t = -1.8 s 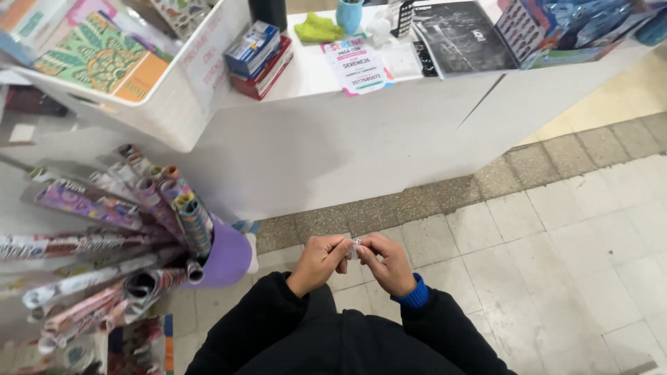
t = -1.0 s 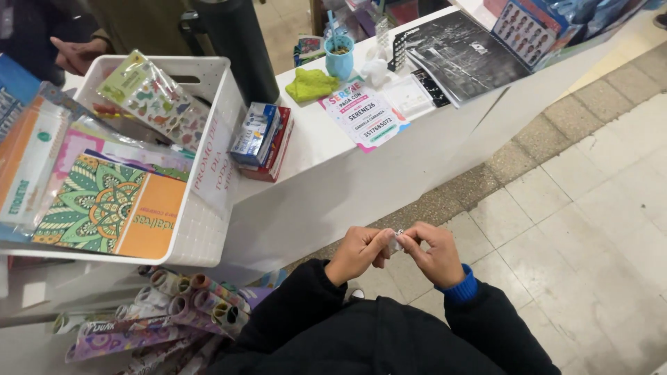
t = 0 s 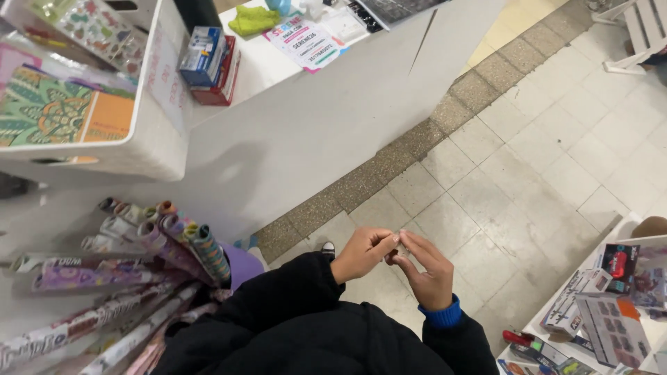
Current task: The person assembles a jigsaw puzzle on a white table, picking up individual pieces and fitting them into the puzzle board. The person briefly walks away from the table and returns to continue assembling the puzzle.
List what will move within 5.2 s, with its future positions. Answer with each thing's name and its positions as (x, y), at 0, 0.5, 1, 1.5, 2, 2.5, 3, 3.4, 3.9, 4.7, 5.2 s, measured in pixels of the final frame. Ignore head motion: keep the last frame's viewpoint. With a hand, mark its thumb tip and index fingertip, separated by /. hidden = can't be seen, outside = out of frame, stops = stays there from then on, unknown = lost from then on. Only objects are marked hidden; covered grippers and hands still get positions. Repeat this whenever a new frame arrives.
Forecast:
white jigsaw piece: (399, 241) (402, 309) (444, 331) (460, 304) (476, 280) (472, 302) (450, 331) (445, 347) (430, 342) (447, 349) outside
left hand: (395, 237)/(390, 255) (399, 306)/(397, 321) (441, 325)/(436, 342) (459, 298)/(453, 313) (475, 277)/(451, 282) (471, 300)/(464, 307) (450, 335)/(444, 339) (438, 349)/(444, 344) (422, 346)/(417, 343) (447, 355)/(442, 355) outside
right hand: (394, 258)/(402, 235) (400, 327)/(406, 307) (439, 346)/(449, 321) (454, 321)/(464, 297) (480, 282)/(483, 274) (470, 302)/(474, 287) (453, 334)/(451, 315) (446, 354)/(454, 330) (432, 345)/(438, 326) (449, 353)/(450, 339) outside

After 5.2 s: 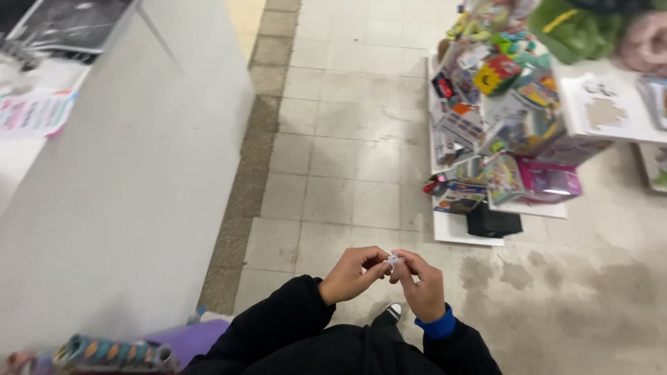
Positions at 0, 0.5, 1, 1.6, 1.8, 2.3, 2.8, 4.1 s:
white jigsaw piece: (393, 260) (495, 228) (521, 143) (565, 81) (576, 76) (580, 83) (532, 72) hidden
left hand: (387, 266)/(389, 266) (494, 219)/(480, 229) (519, 138)/(509, 150) (560, 75)/(548, 92) (576, 69)/(563, 87) (577, 75)/(565, 92) (532, 74)/(531, 66) (536, 81)/(537, 73)
right hand: (400, 261)/(396, 251) (499, 235)/(499, 215) (521, 151)/(532, 135) (564, 90)/(574, 69) (575, 87)/(582, 65) (582, 94)/(584, 72) (556, 79)/(553, 66) (544, 85)/(540, 82)

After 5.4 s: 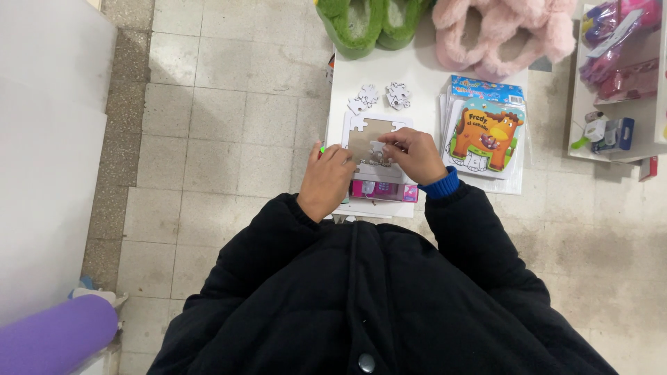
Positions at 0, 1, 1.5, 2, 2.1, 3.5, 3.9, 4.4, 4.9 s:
white jigsaw piece: (377, 149) (380, 126) (387, 146) (379, 158) (377, 156) (390, 119) hidden hidden hidden
white jigsaw piece: hidden hidden hidden hidden hidden hidden (391, 119) (373, 143) (374, 155)
left hand: (346, 174)/(351, 170) (349, 156)/(351, 137) (367, 156)/(369, 137) (374, 158)/(373, 150) (371, 158)/(372, 150) (360, 122)/(357, 108) (360, 125)/(360, 115) (369, 144)/(368, 137) (369, 154)/(372, 147)
right hand: (385, 150)/(382, 142) (388, 126)/(384, 116) (398, 145)/(393, 133) (388, 159)/(382, 147) (387, 158)/(382, 148) (390, 127)/(401, 112) (397, 117)/(400, 114) (383, 143)/(381, 142) (382, 157)/(380, 149)

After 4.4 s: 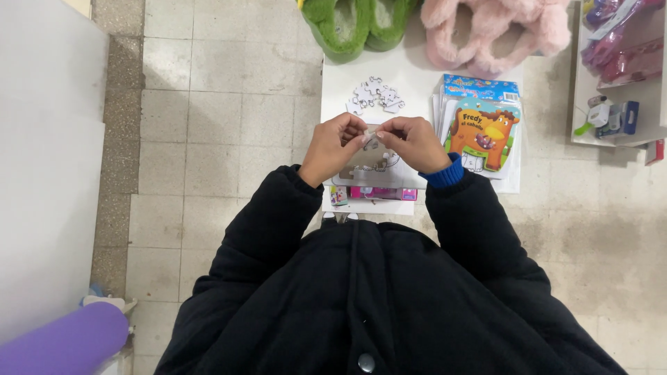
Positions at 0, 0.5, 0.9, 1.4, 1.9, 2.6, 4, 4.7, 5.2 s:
white jigsaw piece: (370, 136) (371, 148) (373, 145) (369, 147) (369, 149) (369, 149) (362, 141) (348, 158) (386, 138)
left hand: (366, 138)/(364, 130) (365, 147)/(368, 140) (366, 148)/(371, 138) (361, 156)/(366, 142) (359, 156)/(367, 143) (358, 155)/(368, 143) (356, 146)/(357, 134) (337, 159)/(341, 147) (337, 152)/(339, 143)
right hand: (380, 137)/(378, 135) (380, 151)/(377, 143) (382, 148)/(381, 142) (379, 148)/(379, 142) (379, 149)/(379, 144) (380, 150)/(379, 145) (375, 146)/(371, 135) (358, 155)/(356, 152) (386, 137)/(381, 130)

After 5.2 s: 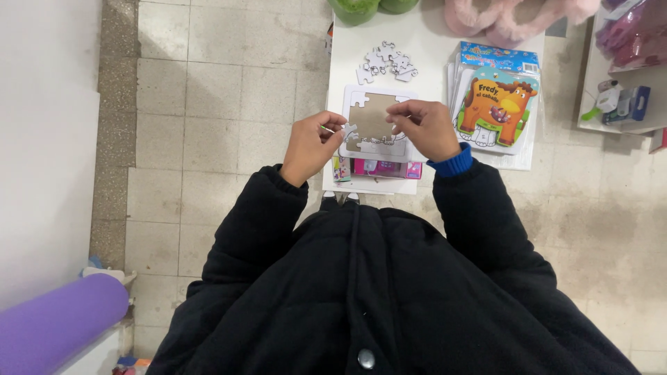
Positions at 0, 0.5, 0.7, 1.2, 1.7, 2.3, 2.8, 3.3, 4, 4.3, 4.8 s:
white jigsaw piece: (394, 121) (379, 126) (387, 126) (389, 126) (407, 124) (388, 117) (393, 84) (389, 65) hidden hidden hidden
white jigsaw piece: hidden hidden hidden hidden hidden hidden hidden hidden (380, 56) (380, 60) (404, 77)
left hand: (344, 133)/(345, 123) (372, 129)/(377, 117) (377, 127)/(382, 118) (383, 125)/(384, 118) (381, 165)/(389, 152) (380, 165)/(389, 150) (381, 163)/(389, 151) (380, 164)/(388, 150) (380, 164)/(389, 152) (382, 170)/(392, 156) (374, 172)/(385, 160)
right hand: (395, 120)/(389, 113) (405, 128)/(404, 120) (404, 134)/(402, 124) (398, 135)/(395, 120) (410, 119)/(406, 103) (388, 121)/(385, 110) (396, 94)/(393, 72) (387, 69)/(394, 48) (374, 67)/(383, 47) (375, 71)/(388, 55) (403, 81)/(407, 70)

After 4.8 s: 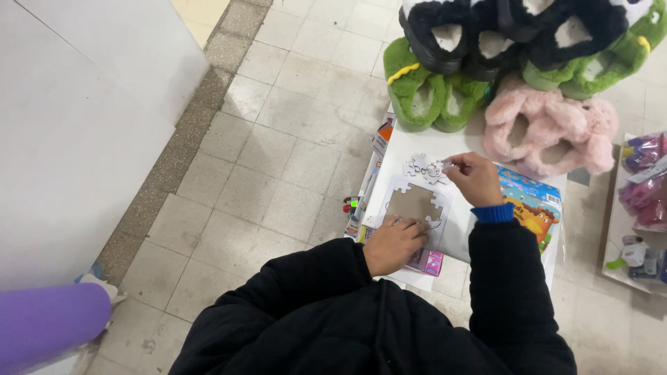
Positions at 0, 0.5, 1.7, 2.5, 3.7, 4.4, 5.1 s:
white jigsaw piece: (447, 167) (461, 187) (447, 154) hidden hidden hidden hidden
white jigsaw piece: hidden hidden hidden (446, 154) (457, 147) (439, 191) (436, 194)
left hand: (413, 249)/(424, 238) (421, 241)/(429, 221) (419, 235)/(428, 222) (420, 236)/(428, 222) stops
right hand: (446, 170)/(449, 161) (467, 188)/(467, 180) (445, 154)/(457, 149) (450, 155)/(453, 149) (463, 142)/(466, 138) (443, 192)/(439, 184) (440, 195)/(437, 190)

